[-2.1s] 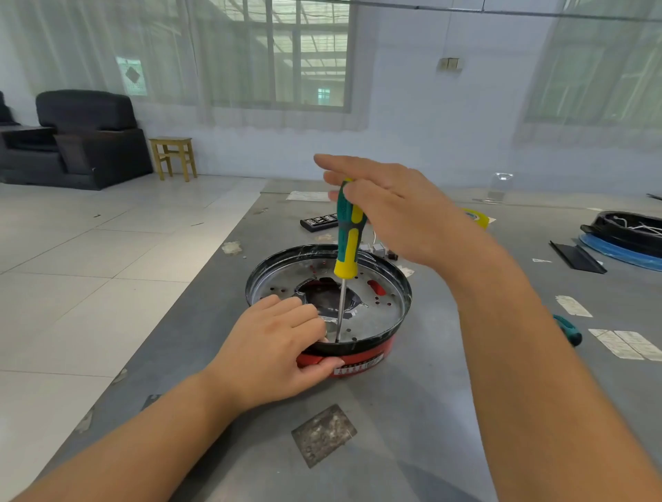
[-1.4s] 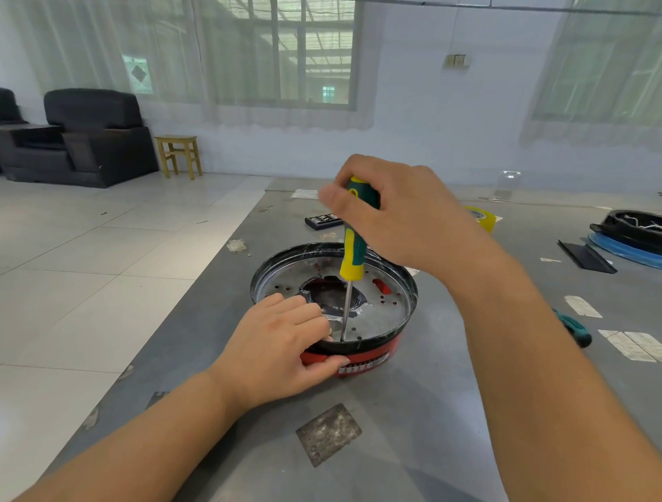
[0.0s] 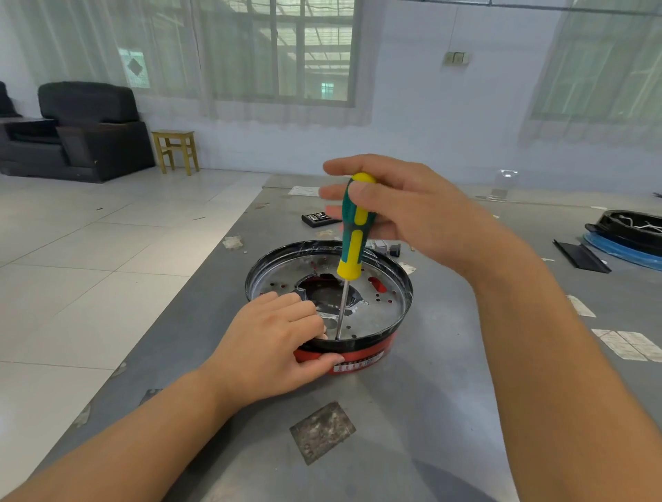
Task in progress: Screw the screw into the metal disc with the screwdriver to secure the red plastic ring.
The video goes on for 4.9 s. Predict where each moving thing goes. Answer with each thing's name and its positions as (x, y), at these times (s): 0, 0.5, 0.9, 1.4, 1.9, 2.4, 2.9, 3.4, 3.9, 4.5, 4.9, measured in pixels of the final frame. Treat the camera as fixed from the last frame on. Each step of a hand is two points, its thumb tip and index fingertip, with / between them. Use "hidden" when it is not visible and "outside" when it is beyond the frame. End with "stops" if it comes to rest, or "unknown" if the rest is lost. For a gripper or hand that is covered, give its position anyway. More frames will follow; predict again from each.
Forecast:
metal disc with red plastic ring: (330, 298) (329, 298) (329, 297) (329, 298) (330, 299) (330, 298) (330, 298) (329, 299) (328, 297) (336, 279) (358, 240)
green and yellow screwdriver: (352, 248) (348, 253) (352, 249) (347, 253) (352, 254) (344, 250) (345, 249) (483, 209) (460, 306) stops
left hand: (339, 351)/(308, 342) (338, 353)/(309, 342) (340, 353)/(311, 343) (338, 352)/(308, 342) (339, 351)/(310, 343) (340, 353)/(312, 342) (340, 353)/(311, 344) (338, 351)/(311, 342) (338, 357)/(330, 336) (334, 340)/(322, 331) (298, 299)/(267, 234)
right hand: (348, 191)/(325, 179) (334, 186)/(307, 178) (354, 188)/(329, 164) (325, 200)/(326, 197) (324, 209)/(352, 200) (322, 211)/(316, 192) (321, 209)/(319, 189) (490, 190)/(505, 186) (456, 317)/(456, 298) (406, 273)/(392, 296) (387, 297)/(384, 283)

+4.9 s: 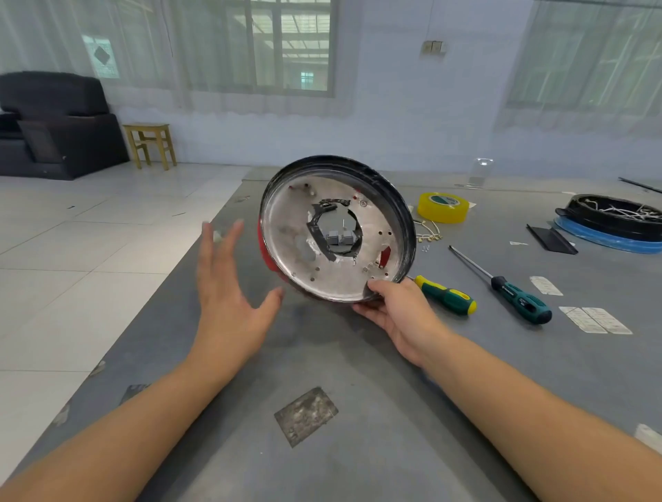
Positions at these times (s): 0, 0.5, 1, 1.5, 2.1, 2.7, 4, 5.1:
metal disc with red plastic ring: (337, 230) (303, 209) (310, 216) (307, 213) (318, 217) (310, 215) (312, 216) (320, 216)
small silver screw: hidden hidden hidden (239, 215) (254, 214) (242, 218) (245, 217) (253, 217)
left hand: (280, 290)/(245, 226) (287, 265)/(284, 252) (281, 246)/(281, 247) (280, 260)/(294, 252) (244, 238)/(291, 237) (248, 244)/(283, 235) (256, 244)/(285, 236) (317, 283)/(302, 261)
right hand: (368, 285)/(364, 272) (329, 266)/(339, 260) (337, 279)/(329, 271) (330, 279)/(321, 278) (333, 280)/(329, 272) (331, 282)/(323, 276) (330, 283)/(328, 266) (337, 281)/(345, 270)

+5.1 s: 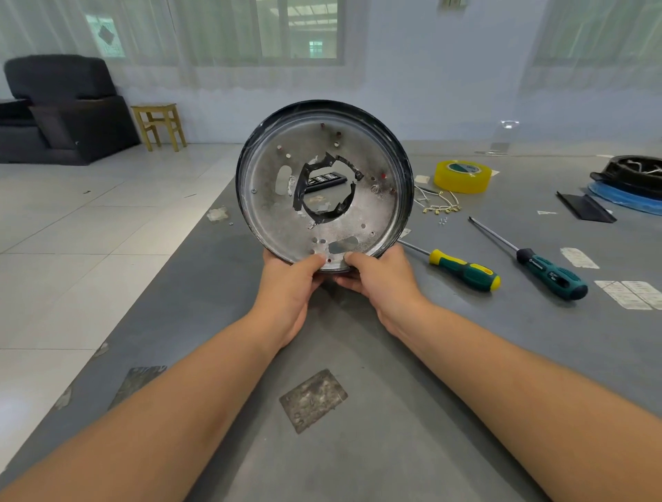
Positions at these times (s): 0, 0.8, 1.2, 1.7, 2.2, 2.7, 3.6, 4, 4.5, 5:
metal disc with red plastic ring: (326, 187) (322, 188) (321, 190) (301, 186) (306, 186) (308, 186) (314, 189) (324, 191) (331, 193) (333, 192)
small silver screw: (253, 190) (252, 192) (250, 193) (233, 192) (238, 186) (239, 184) (245, 183) (254, 180) (261, 179) (265, 176)
small silver screw: hidden hidden hidden hidden hidden hidden (320, 256) (320, 264) (313, 270) (316, 269)
left hand: (324, 260)/(308, 237) (318, 251)/(302, 232) (318, 252)/(303, 233) (303, 247)/(278, 230) (303, 246)/(278, 226) (305, 247)/(279, 226) (305, 252)/(277, 230) (309, 255)/(286, 229) (313, 255)/(292, 229) (312, 254)/(287, 225)
right hand: (345, 257)/(354, 245) (347, 254)/(354, 244) (347, 253)/(354, 243) (391, 209)/(390, 227) (440, 222)/(439, 212) (440, 212)/(437, 215) (325, 253)/(330, 251) (328, 264)/(322, 255) (315, 261)/(315, 260) (317, 259)/(324, 262)

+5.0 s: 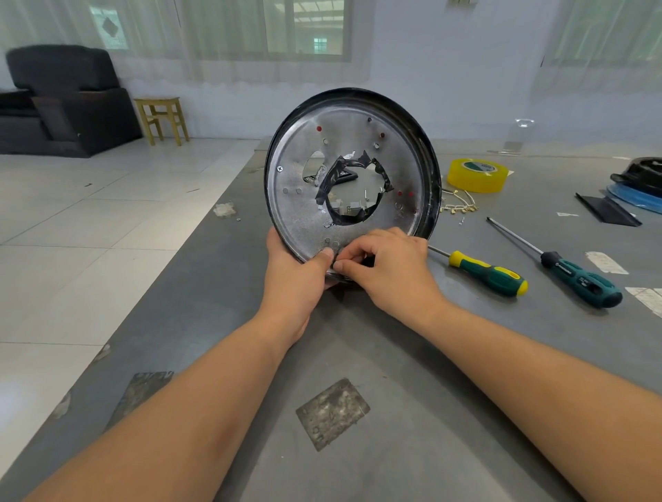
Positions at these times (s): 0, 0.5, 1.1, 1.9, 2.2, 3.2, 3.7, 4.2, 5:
metal disc with red plastic ring: (352, 187) (354, 189) (354, 189) (352, 190) (350, 190) (304, 182) (279, 179) stops
green and yellow screwdriver: (476, 268) (476, 268) (476, 268) (476, 268) (476, 268) (461, 252) (389, 282) (386, 291) (382, 292)
small silver screw: (279, 169) (282, 168) (284, 168) (282, 168) (280, 169) (229, 180) (204, 181) (207, 181) (210, 178)
small silver screw: (332, 269) (333, 270) (336, 268) (334, 267) (335, 267) (309, 259) (292, 254) stops
left hand: (328, 253)/(301, 221) (326, 253)/(299, 221) (329, 255)/(299, 222) (330, 252)/(299, 222) (329, 251)/(296, 219) (297, 245)/(269, 227) (280, 239)/(251, 231) (279, 242)/(248, 231) (278, 241)/(245, 231)
right hand: (334, 259)/(342, 262) (335, 265)/(342, 264) (339, 262)/(344, 264) (339, 263)/(344, 262) (340, 262)/(344, 262) (449, 244)/(459, 255) (372, 278)/(370, 272) (367, 284)/(365, 282) (361, 288)/(359, 278)

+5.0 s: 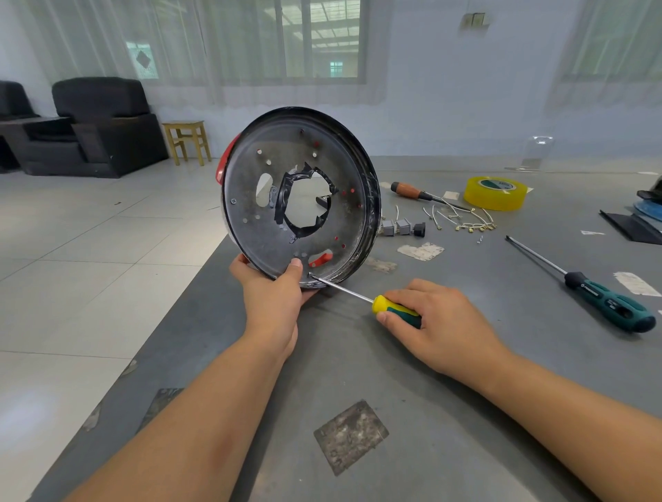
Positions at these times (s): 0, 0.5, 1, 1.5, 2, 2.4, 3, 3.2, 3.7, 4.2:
metal disc with red plastic ring: (301, 199) (300, 199) (304, 198) (308, 199) (308, 199) (312, 200) (326, 201) (329, 199) (334, 200) (337, 201)
green and yellow screwdriver: (399, 313) (393, 318) (388, 327) (392, 324) (387, 320) (391, 315) (400, 327) (405, 327) stops
small silver screw: (310, 274) (309, 274) (311, 274) (312, 273) (312, 273) (315, 274) (322, 276) (325, 275) (326, 276) (328, 279)
left hand: (296, 260)/(265, 250) (295, 261)/(263, 250) (296, 261)/(261, 245) (298, 261)/(263, 243) (298, 262)/(262, 244) (300, 263)/(264, 246) (310, 262)/(273, 240) (311, 261)/(273, 240) stops
right hand: (379, 308)/(376, 298) (373, 309)/(379, 315) (367, 303)/(370, 314) (365, 318)/(373, 317) (359, 317)/(384, 310) (371, 304)/(402, 319) (374, 303)/(380, 334) (366, 326)/(388, 331) (362, 335)/(382, 335) (366, 327)/(386, 331)

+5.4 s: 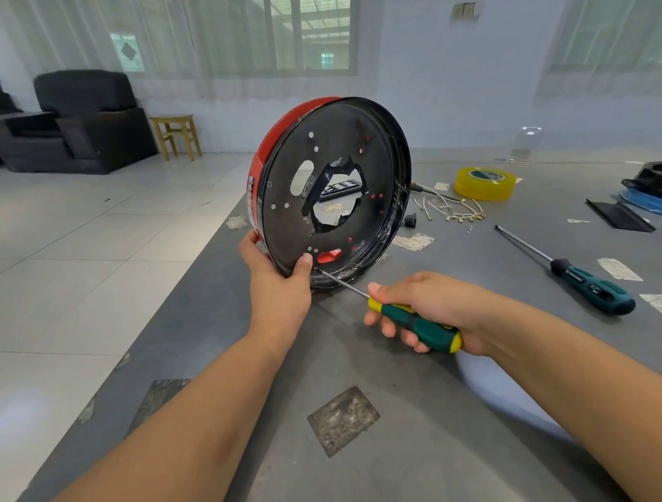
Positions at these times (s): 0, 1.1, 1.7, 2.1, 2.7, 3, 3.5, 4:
metal disc with red plastic ring: (331, 194) (291, 197) (283, 199) stops
green and yellow screwdriver: (397, 315) (368, 246) (342, 216) (338, 216) (348, 218) (344, 219) (365, 207) (431, 257)
small silver screw: hidden (238, 208) (218, 195) (218, 197) (219, 196) (221, 194) (216, 198) (211, 199)
small silver screw: (321, 271) (295, 265) (290, 265) (291, 266) (292, 266) (291, 266) (298, 267) (299, 267)
left hand: (307, 256)/(269, 231) (287, 254)/(249, 240) (283, 253)/(251, 244) (283, 254)/(249, 245) (284, 255)/(251, 245) (283, 254)/(248, 244) (280, 255)/(244, 247) (284, 254)/(251, 245)
right hand: (365, 286)/(371, 322) (393, 244)/(377, 227) (357, 200)/(343, 189) (348, 191)/(343, 175) (364, 197)/(354, 185) (345, 194)/(359, 198) (369, 197)/(383, 185) (431, 268)/(444, 254)

